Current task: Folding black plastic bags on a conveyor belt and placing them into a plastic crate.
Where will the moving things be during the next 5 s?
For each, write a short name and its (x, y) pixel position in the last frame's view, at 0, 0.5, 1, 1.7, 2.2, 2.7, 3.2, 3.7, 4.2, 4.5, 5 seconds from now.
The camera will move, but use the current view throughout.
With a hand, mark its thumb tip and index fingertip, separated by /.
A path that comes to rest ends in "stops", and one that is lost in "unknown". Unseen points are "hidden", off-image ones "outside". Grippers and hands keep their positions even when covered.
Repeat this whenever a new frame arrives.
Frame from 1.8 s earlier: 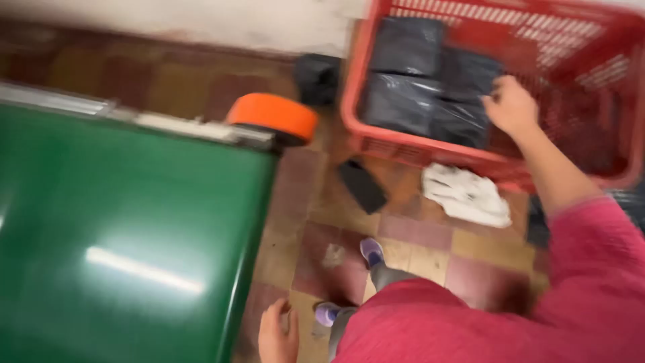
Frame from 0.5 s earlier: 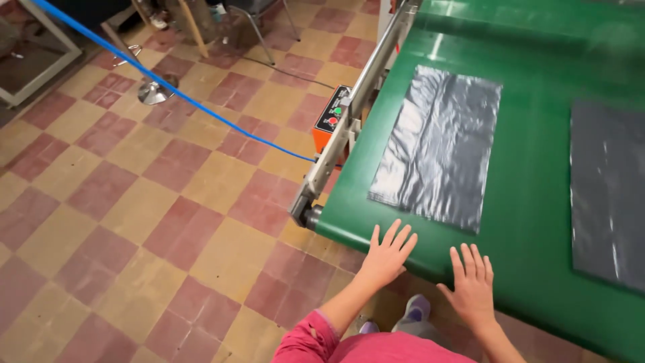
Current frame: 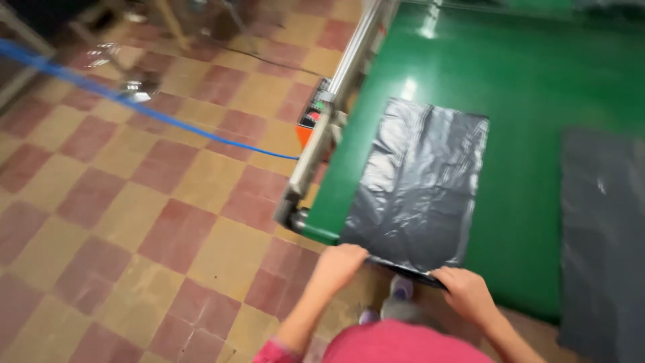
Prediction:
black plastic bag: (418, 190) (433, 188) (434, 189) (418, 198) (430, 214) (448, 217) stops
black plastic bag: (605, 242) (605, 242) (605, 242) (605, 242) (605, 242) (605, 242) (605, 242) outside (613, 226) (633, 220) (633, 235)
left hand: (356, 262)/(359, 258) (397, 141)/(394, 139) (405, 135)/(397, 130) (362, 173)/(369, 172) (389, 240)/(386, 237) (429, 201)/(415, 199) (580, 341)/(611, 338) (622, 269)/(616, 262) (561, 165)/(544, 159) (615, 198)/(592, 184) (563, 203)/(540, 197)
right hand: (447, 284)/(437, 270) (490, 168)/(494, 164) (470, 162)/(479, 151) (453, 237)/(452, 229) (399, 248)/(399, 233) (460, 241)/(454, 235) outside outside outside outside outside

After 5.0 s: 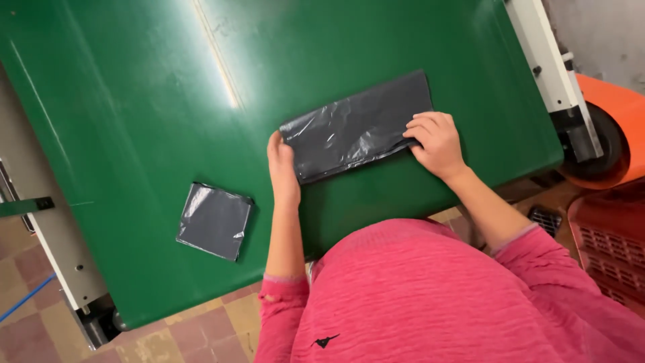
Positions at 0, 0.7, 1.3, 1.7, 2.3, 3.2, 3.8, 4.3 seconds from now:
black plastic bag: (356, 126) (387, 125) (402, 132) (230, 193) (338, 287) outside outside hidden
left hand: (284, 144)/(278, 132) (358, 109)/(357, 135) (351, 162)/(342, 157) (181, 214)/(168, 212) (305, 292)/(295, 269) outside outside outside
right hand: (414, 143)/(410, 136) (406, 161)/(400, 152) (392, 157)/(397, 130) (234, 217)/(234, 201) (329, 322)/(347, 305) outside outside outside

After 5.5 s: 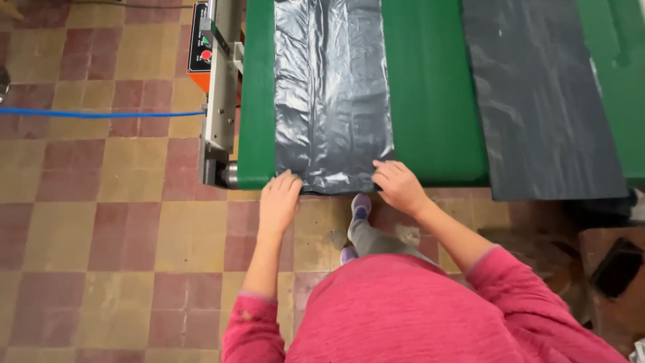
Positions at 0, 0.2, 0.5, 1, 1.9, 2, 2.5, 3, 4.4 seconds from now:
black plastic bag: (332, 96) (341, 109) (345, 108) (346, 98) (333, 126) (342, 129) (367, 137) (369, 131) (369, 131)
black plastic bag: (544, 96) (544, 96) (544, 96) (544, 96) (544, 96) (544, 96) (544, 96) (544, 96) (520, 75)
left hand: (295, 196)/(298, 180) (293, 190)/(290, 182) (294, 81)/(290, 78) (313, 78)/(304, 66) (297, 172)/(293, 149) (300, 175)/(299, 167) (344, 121)/(334, 129) (460, 183)/(474, 159) (521, 61)/(510, 53)
right hand: (379, 192)/(376, 177) (390, 185)/(390, 177) (382, 80)/(385, 73) (369, 86)/(375, 73) (367, 165)/(364, 153) (342, 179)/(337, 159) (383, 157)/(377, 153) (494, 202)/(511, 174) (567, 28)/(571, 19)

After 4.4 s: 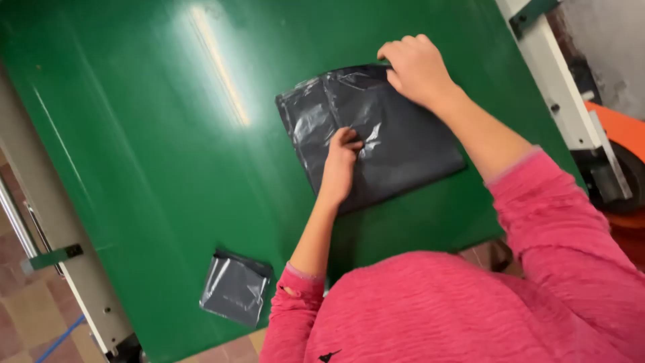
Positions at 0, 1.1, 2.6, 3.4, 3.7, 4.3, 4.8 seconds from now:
black plastic bag: (373, 136) (405, 186) (243, 278) (289, 328) outside outside outside
left hand: (352, 149)/(343, 129) (387, 220)/(383, 217) (216, 278)/(200, 265) (281, 330)/(272, 324) outside outside outside
right hand: (393, 77)/(391, 67) (394, 240)/(383, 225) (255, 290)/(256, 271) (294, 326)/(291, 301) (437, 351)/(442, 341) outside outside

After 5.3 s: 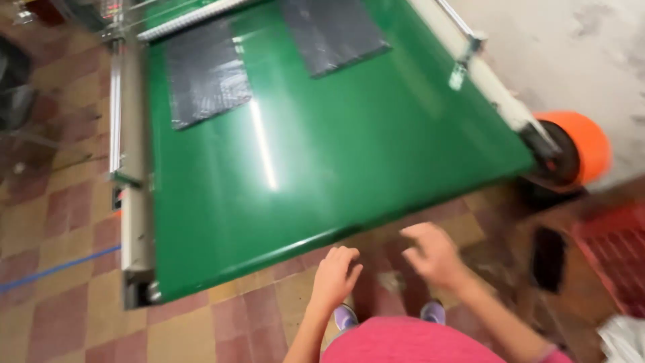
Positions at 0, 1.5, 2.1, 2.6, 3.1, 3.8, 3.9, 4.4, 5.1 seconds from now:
black plastic bag: (207, 73) (219, 166) (233, 159) (220, 181) (228, 190) (263, 197) (261, 192) stops
black plastic bag: (333, 30) (333, 30) (333, 30) (333, 30) (333, 30) (333, 30) (333, 30) (384, 121) (367, 101)
left hand: (360, 269)/(356, 258) (183, 162)/(182, 161) (208, 158)/(202, 158) (176, 202)/(196, 194) (217, 232)/(214, 230) (247, 186)/(234, 190) (251, 182)/(233, 178) (386, 213)/(398, 202) (325, 98)/(319, 99)
right hand: (410, 254)/(408, 236) (271, 146)/(276, 146) (259, 135)/(259, 129) (263, 194)/(256, 190) (247, 220)/(235, 207) (286, 211)/(284, 206) (305, 226)/(299, 224) (434, 232)/(430, 223) (392, 80)/(395, 75)

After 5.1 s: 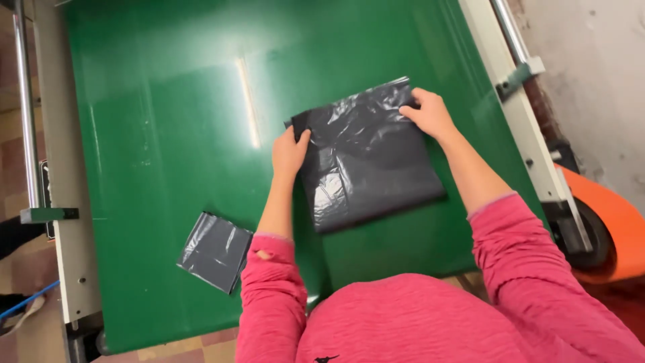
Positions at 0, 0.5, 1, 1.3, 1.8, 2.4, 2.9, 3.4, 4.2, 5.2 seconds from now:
black plastic bag: (365, 154) (367, 161) (360, 203) (361, 214) (399, 213) (418, 219) (214, 257) (203, 284) outside outside
left hand: (309, 132)/(301, 128) (343, 161)/(334, 154) (299, 205)/(298, 187) (324, 245)/(322, 237) (370, 183)/(373, 202) (392, 215)/(381, 210) (188, 248)/(177, 244) (204, 272)/(183, 260) outside outside
right hand: (403, 112)/(409, 101) (382, 114)/(381, 101) (417, 219)/(409, 213) (400, 241)/(389, 225) (416, 234)/(414, 228) (418, 233)/(423, 224) (238, 267)/(241, 247) (203, 332)/(199, 299) outside outside

